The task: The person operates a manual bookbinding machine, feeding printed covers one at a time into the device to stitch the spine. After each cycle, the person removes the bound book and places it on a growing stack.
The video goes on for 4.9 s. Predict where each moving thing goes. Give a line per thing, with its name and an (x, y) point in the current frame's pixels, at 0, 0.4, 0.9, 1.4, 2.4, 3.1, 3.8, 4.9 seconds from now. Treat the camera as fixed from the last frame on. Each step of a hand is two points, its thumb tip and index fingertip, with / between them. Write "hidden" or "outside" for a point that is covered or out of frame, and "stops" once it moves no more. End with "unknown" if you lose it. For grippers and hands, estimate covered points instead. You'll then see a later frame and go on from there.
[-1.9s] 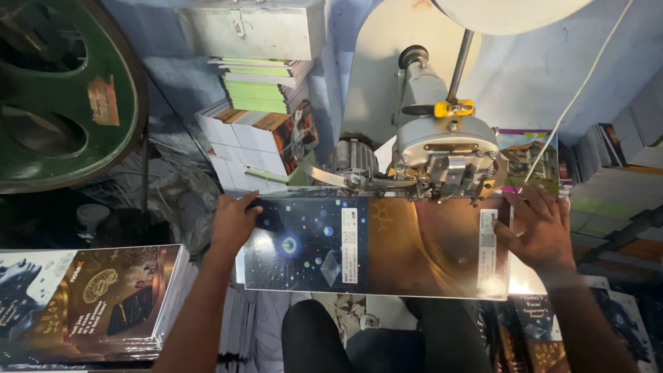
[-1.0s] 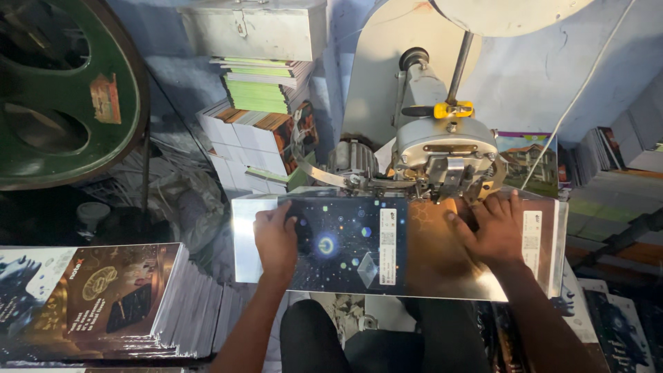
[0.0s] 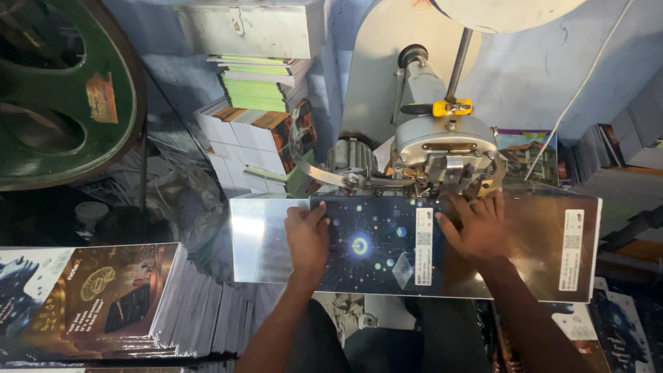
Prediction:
blue and brown glossy notebook: (450, 248) (459, 248) (474, 247) (491, 248) (525, 251) (546, 248) (557, 249) (591, 259)
left hand: (326, 220)/(323, 205) (335, 222)/(333, 205) (348, 224)/(346, 206) (362, 227)/(363, 207) (393, 232)/(396, 210) (412, 236)/(415, 212) (418, 243)/(422, 212) (433, 257)/(429, 215)
right hand: (439, 219)/(451, 192) (449, 220)/(464, 193) (435, 218)/(445, 192) (447, 218)/(461, 193) (442, 220)/(448, 197) (461, 220)/(472, 203) (506, 234)/(502, 189) (591, 239)/(589, 212)

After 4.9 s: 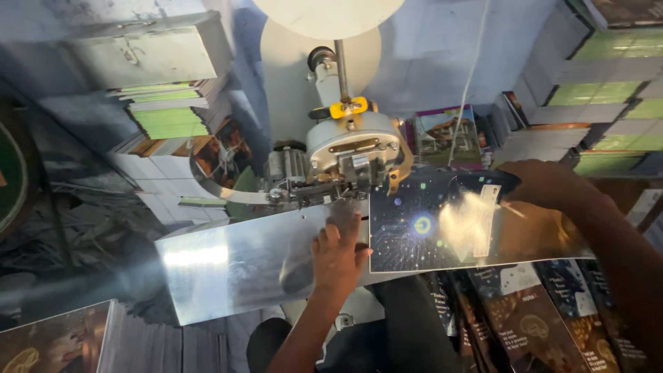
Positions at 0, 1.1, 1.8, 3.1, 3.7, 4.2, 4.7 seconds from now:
blue and brown glossy notebook: (508, 221) (641, 222) (619, 308) (619, 308) (619, 308) hidden hidden
left hand: (370, 252)/(357, 213) (371, 253)/(359, 213) (372, 253)/(361, 216) (315, 257)/(300, 228) (229, 284)/(208, 258) (136, 319)/(96, 303) (109, 367)/(50, 365)
right hand: (506, 202)/(501, 177) (657, 251)/outside (510, 275)/(509, 248) (378, 243)/(378, 214) (294, 256)/(282, 233) (283, 255)/(270, 228) (281, 258)/(268, 230)

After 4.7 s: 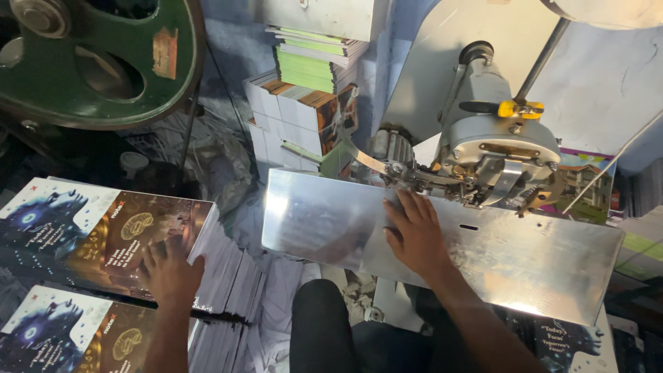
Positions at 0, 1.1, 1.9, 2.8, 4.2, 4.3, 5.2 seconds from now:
blue and brown glossy notebook: (106, 228) (125, 233) (130, 249) (158, 252) (238, 245) stops
left hand: (203, 258)/(167, 235) (214, 293)/(208, 273) (219, 288)/(208, 269) (250, 292)/(231, 284) (263, 213)/(252, 197) (262, 212)/(250, 195) (260, 217)/(254, 201)
right hand: (387, 231)/(387, 201) (374, 234)/(375, 206) (243, 264)/(243, 275) (255, 262)/(254, 249) (340, 238)/(338, 219) (340, 238)/(342, 218) (353, 268)/(346, 263)

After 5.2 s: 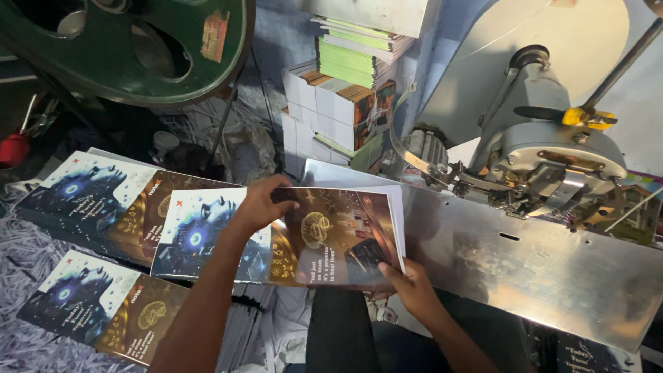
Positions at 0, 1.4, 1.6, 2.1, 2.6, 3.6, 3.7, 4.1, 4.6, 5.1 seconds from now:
blue and brown glossy notebook: (272, 235) (296, 237) (303, 239) (307, 235) (294, 226) (274, 215) (268, 216) (254, 214) (232, 221) (239, 176)
left hand: (295, 207)/(290, 191) (251, 210)/(233, 195) (231, 209)/(201, 193) (205, 219)/(193, 222) (145, 235)/(158, 235) (92, 189)/(81, 174) (84, 181)/(72, 170) (77, 164)/(63, 149) (49, 162)/(35, 150) (61, 90)/(46, 70)
right hand: (384, 268)/(376, 262) (421, 263)/(412, 261) (431, 263)/(423, 256) (436, 260)/(429, 256) (430, 249)/(422, 245) (465, 227)/(424, 230) (459, 242)/(424, 245) (436, 245)/(427, 241) (402, 258)/(386, 250) (395, 217)/(385, 211)

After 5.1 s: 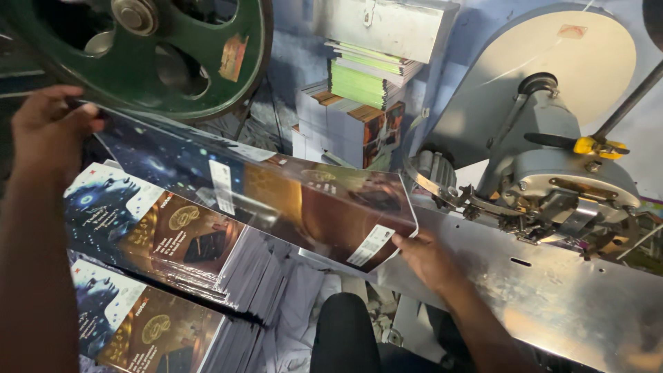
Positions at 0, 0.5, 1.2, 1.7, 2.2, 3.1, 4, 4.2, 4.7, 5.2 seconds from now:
blue and brown glossy notebook: (251, 194) (286, 200) (328, 223) (360, 236) (381, 245) (400, 251) (420, 258) (430, 261) (445, 266) (450, 269)
left hand: (91, 111)/(79, 92) (174, 119)/(168, 105) (235, 158)/(231, 150) (275, 165)/(271, 157) (289, 172)/(286, 164) (306, 177)/(303, 169) (322, 182)/(317, 171) (332, 184)/(328, 171) (341, 188)/(336, 175) (345, 190)/(340, 175)
right hand: (402, 238)/(392, 232) (419, 223)/(408, 221) (458, 233)/(454, 246) (500, 240)/(493, 253) (525, 249)/(519, 264) (550, 266)/(558, 241) (574, 277)/(572, 264) (585, 280)/(585, 265) (604, 283)/(605, 269) (583, 271)/(612, 255)

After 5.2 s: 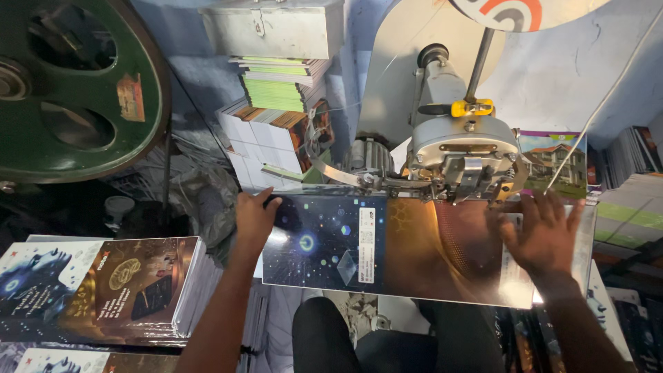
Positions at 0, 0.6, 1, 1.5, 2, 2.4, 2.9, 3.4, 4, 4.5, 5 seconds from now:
blue and brown glossy notebook: (392, 249) (421, 250) (433, 250) (437, 252) (471, 253) (479, 253) (478, 254) (501, 254) (518, 255) (535, 257) (541, 257)
left hand: (280, 200)/(271, 187) (303, 214)/(294, 199) (314, 216)/(308, 203) (318, 218)/(312, 205) (347, 223)/(341, 207) (354, 223)/(347, 207) (354, 224)/(348, 208) (373, 227)/(367, 208) (387, 230)/(384, 210) (401, 231)/(398, 211) (407, 232)/(404, 212)
right hand: (502, 218)/(524, 196) (468, 222)/(483, 195) (482, 222)/(498, 198) (477, 219)/(503, 209) (463, 220)/(476, 197) (471, 222)/(484, 196) (469, 221)/(487, 197) (463, 218)/(476, 195) (480, 218)/(496, 196) (470, 222)/(478, 198) (476, 221)/(487, 198)

